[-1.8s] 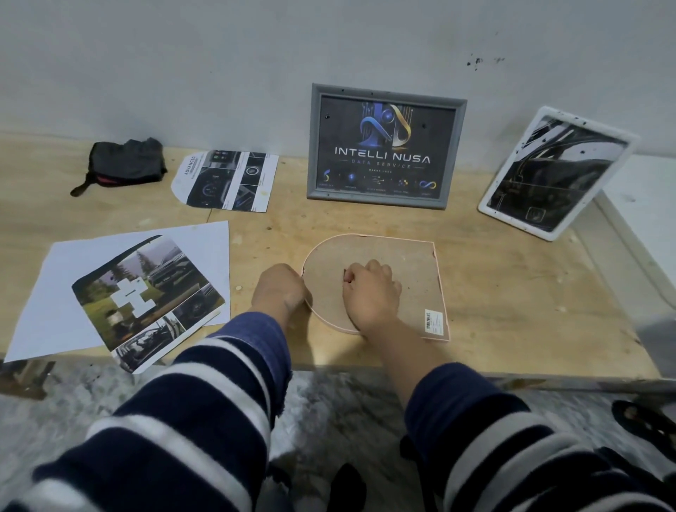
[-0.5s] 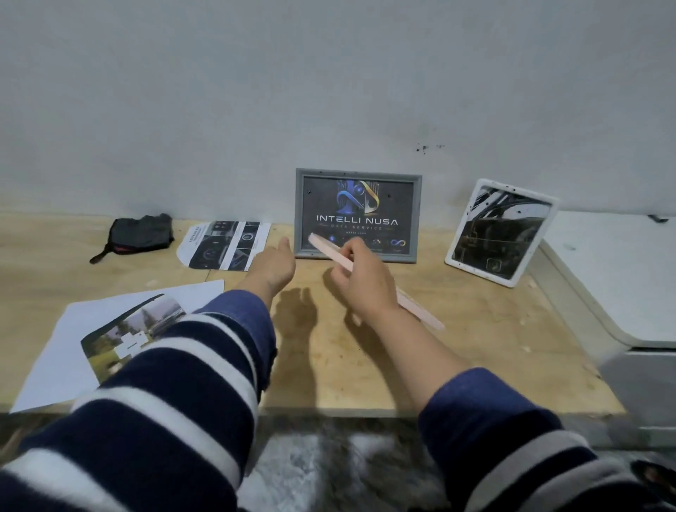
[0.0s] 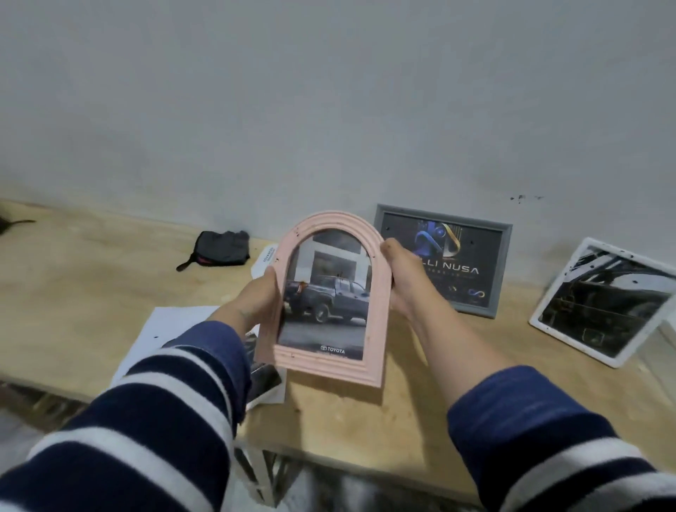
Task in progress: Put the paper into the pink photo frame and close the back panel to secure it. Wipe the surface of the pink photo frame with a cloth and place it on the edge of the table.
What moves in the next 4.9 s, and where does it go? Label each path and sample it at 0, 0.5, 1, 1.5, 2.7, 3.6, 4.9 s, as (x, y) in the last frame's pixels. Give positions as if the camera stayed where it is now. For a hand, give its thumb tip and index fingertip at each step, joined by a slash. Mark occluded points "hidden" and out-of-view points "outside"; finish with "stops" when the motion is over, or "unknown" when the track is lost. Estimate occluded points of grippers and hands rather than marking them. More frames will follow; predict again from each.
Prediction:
pink arched photo frame: (325, 299) (231, 268) (184, 255) (151, 260) (296, 307) (357, 351) (355, 350)
black and red cloth: (221, 249) (219, 246) (218, 243) (216, 240) (365, 299) (397, 304) (411, 400)
left hand: (272, 266)/(284, 282) (175, 242)/(193, 259) (128, 237)/(146, 256) (93, 251)/(111, 263) (243, 283)/(258, 302) (316, 325)/(322, 341) (309, 327)/(315, 338)
right hand: (379, 250)/(377, 258) (303, 254)/(297, 254) (266, 264)/(262, 266) (220, 235)/(227, 232) (386, 292)/(386, 304) (410, 316)/(392, 293) (413, 406)/(402, 393)

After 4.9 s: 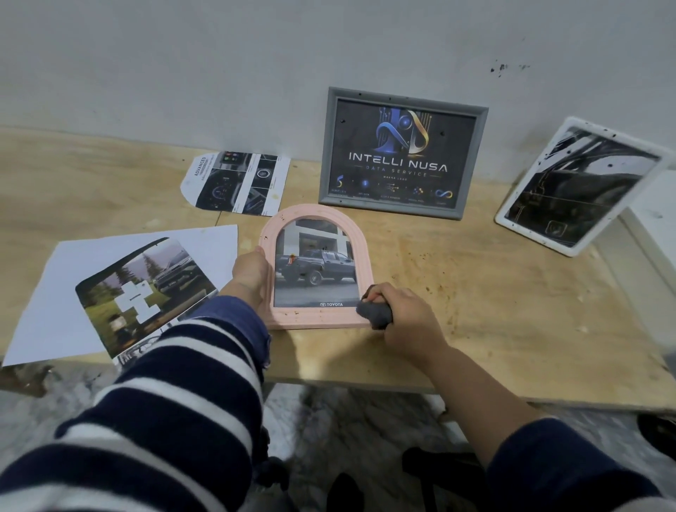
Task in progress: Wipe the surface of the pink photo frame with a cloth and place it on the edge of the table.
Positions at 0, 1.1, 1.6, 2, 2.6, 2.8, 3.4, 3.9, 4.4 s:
pink arched photo frame: (315, 267) (309, 265) (310, 263) (311, 263) (339, 286) (340, 286) (339, 286) (338, 286) (333, 289)
black and red cloth: (375, 312) (359, 294) (321, 329) (381, 307) (416, 291) (412, 292) (411, 253) (351, 227) (306, 240)
left hand: (258, 248)/(268, 259) (260, 280)/(263, 268) (260, 279)/(261, 267) (263, 280)/(267, 265) (281, 273)/(292, 273) (301, 279)/(292, 278) (317, 344)/(282, 284) (312, 339)/(282, 287) (311, 339)/(280, 281)
right hand: (377, 318)/(366, 306) (365, 308)/(351, 273) (335, 354)/(315, 329) (393, 309)/(381, 292) (430, 284)/(435, 264) (434, 279)/(424, 268) (417, 250)/(415, 232) (364, 234)/(358, 220) (315, 243)/(302, 230)

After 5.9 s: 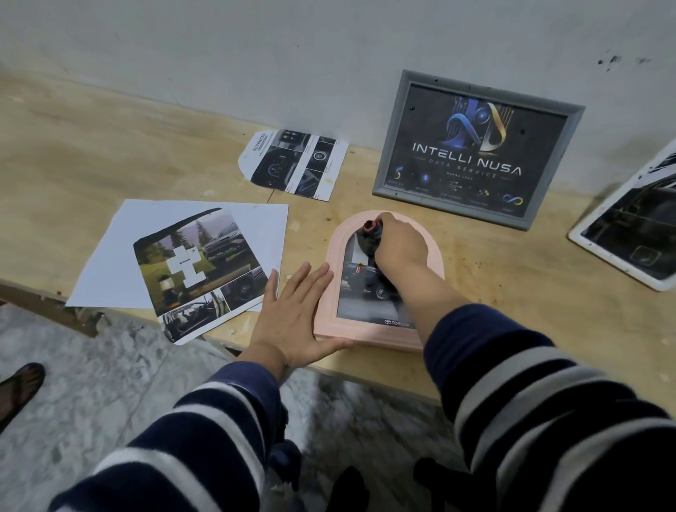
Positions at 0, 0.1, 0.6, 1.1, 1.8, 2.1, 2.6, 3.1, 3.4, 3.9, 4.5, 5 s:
pink arched photo frame: (380, 283) (382, 283) (383, 282) (385, 281) (382, 279) (386, 280) (384, 280) (384, 279) (385, 280) (382, 278) (305, 210) (158, 91)
black and red cloth: (370, 236) (361, 242) (356, 296) (390, 228) (389, 307) (424, 240) (409, 267) (420, 313) (454, 336) (478, 328) (407, 267) (239, 162)
left hand: (354, 337)/(330, 267) (353, 337)/(331, 268) (356, 340)/(331, 268) (357, 336)/(330, 270) (355, 337)/(330, 267) (356, 338)/(330, 267) (357, 337)/(330, 270) (357, 339)/(331, 270) (360, 337)/(331, 269) (331, 255)/(323, 265) (230, 203)/(246, 210) (84, 93)/(89, 95)
right hand: (390, 245)/(381, 221) (383, 251)/(371, 224) (377, 292)/(352, 277) (407, 235)/(387, 211) (414, 296)/(379, 278) (438, 243)/(417, 215) (421, 269)/(417, 255) (430, 311)/(415, 291) (443, 309)/(432, 297) (467, 307)/(463, 296) (407, 258)/(406, 242) (262, 168)/(270, 157)

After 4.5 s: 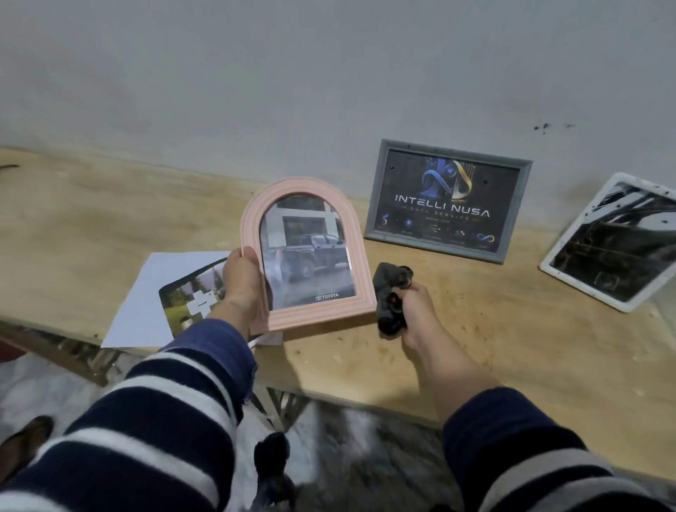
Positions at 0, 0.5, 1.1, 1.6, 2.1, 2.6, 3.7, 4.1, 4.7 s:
pink arched photo frame: (306, 255) (194, 173) (167, 153) (250, 153) (323, 162) (324, 157) (317, 165) stops
black and red cloth: (391, 299) (283, 244) (199, 205) stops
arch-shaped brochure cutout: (295, 216) (295, 216) (295, 216) (295, 216) (295, 216) (282, 221) (237, 226) stops
left hand: (244, 253)/(257, 258) (131, 174)/(136, 175) (108, 143)/(111, 150) (205, 146)/(209, 151) (267, 163)/(285, 179) (277, 232)/(275, 214) (229, 240)/(222, 225) (232, 232)/(223, 225) (301, 202)/(298, 203)
right hand: (395, 293)/(394, 279) (270, 222)/(275, 213) (222, 169)/(212, 182) (292, 150)/(283, 154) (374, 175)/(369, 158) (371, 175)/(373, 167) (358, 181)/(363, 172) (348, 199)/(358, 194) (401, 232)/(403, 224)

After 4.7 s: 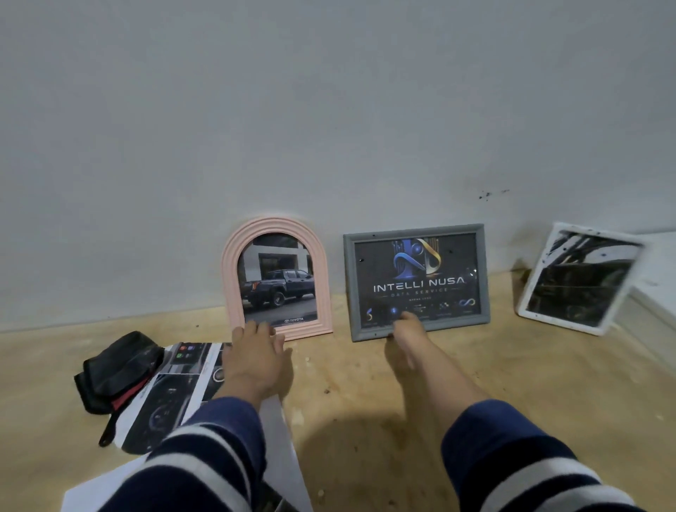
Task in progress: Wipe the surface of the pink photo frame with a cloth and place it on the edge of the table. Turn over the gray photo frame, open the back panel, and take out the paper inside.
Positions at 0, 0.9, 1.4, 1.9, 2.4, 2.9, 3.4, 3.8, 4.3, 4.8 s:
gray rectangular photo frame: (416, 282) (420, 279) (446, 273) (472, 363) (470, 431) (470, 432) (459, 438) stops
brown rectangular back panel: hidden hidden hidden (467, 351) (466, 426) (467, 429) (455, 435) stops
left hand: (280, 332)/(272, 331) (353, 259)/(350, 278) (348, 266)/(381, 274) (337, 344)/(370, 359) (370, 397)/(364, 415) (432, 422)/(400, 395) (555, 456)/(526, 407) (566, 449)/(540, 412) (560, 449)/(557, 405) (559, 455)/(560, 419)
right hand: (398, 328)/(392, 315) (498, 257)/(477, 272) (555, 250)/(506, 260) (610, 321)/(542, 334) (588, 382)/(547, 393) (557, 430)/(547, 412) (564, 457)/(571, 454) (562, 457)/(569, 449) (563, 455)/(571, 450) (569, 442)/(556, 425)

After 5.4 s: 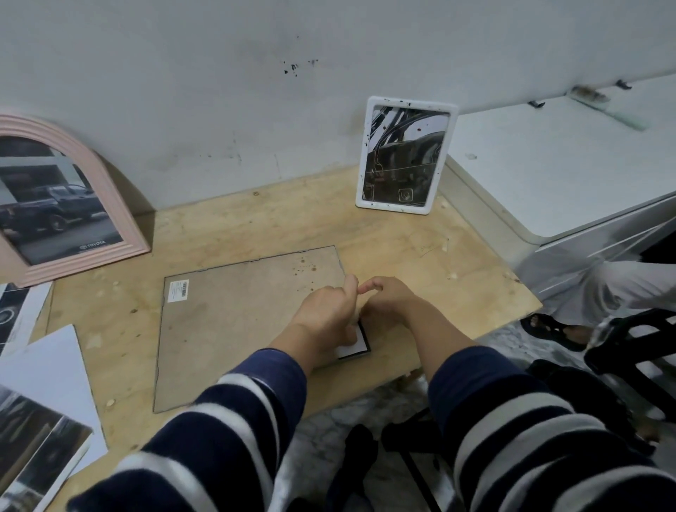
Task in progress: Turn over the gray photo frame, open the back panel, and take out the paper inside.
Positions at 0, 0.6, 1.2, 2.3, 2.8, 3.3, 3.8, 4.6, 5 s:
gray rectangular photo frame: (257, 325) (260, 325) (264, 323) (266, 327) (268, 329) stops
brown rectangular back panel: (257, 324) (260, 323) (267, 316) (268, 316) (270, 317) (271, 317) stops
left hand: (347, 321)/(351, 292) (346, 314)/(348, 291) (301, 258)/(302, 251) (254, 254)/(257, 254) (267, 254)/(257, 253) (222, 274)/(207, 259) (219, 272)/(206, 268) stops
right hand: (369, 308)/(359, 293) (360, 285)/(355, 273) (351, 281)/(342, 274) (338, 272)/(341, 269) (344, 275)/(344, 266) (345, 270)/(347, 266) (348, 273)/(346, 268) (338, 273)/(335, 263) (340, 274)/(337, 266)

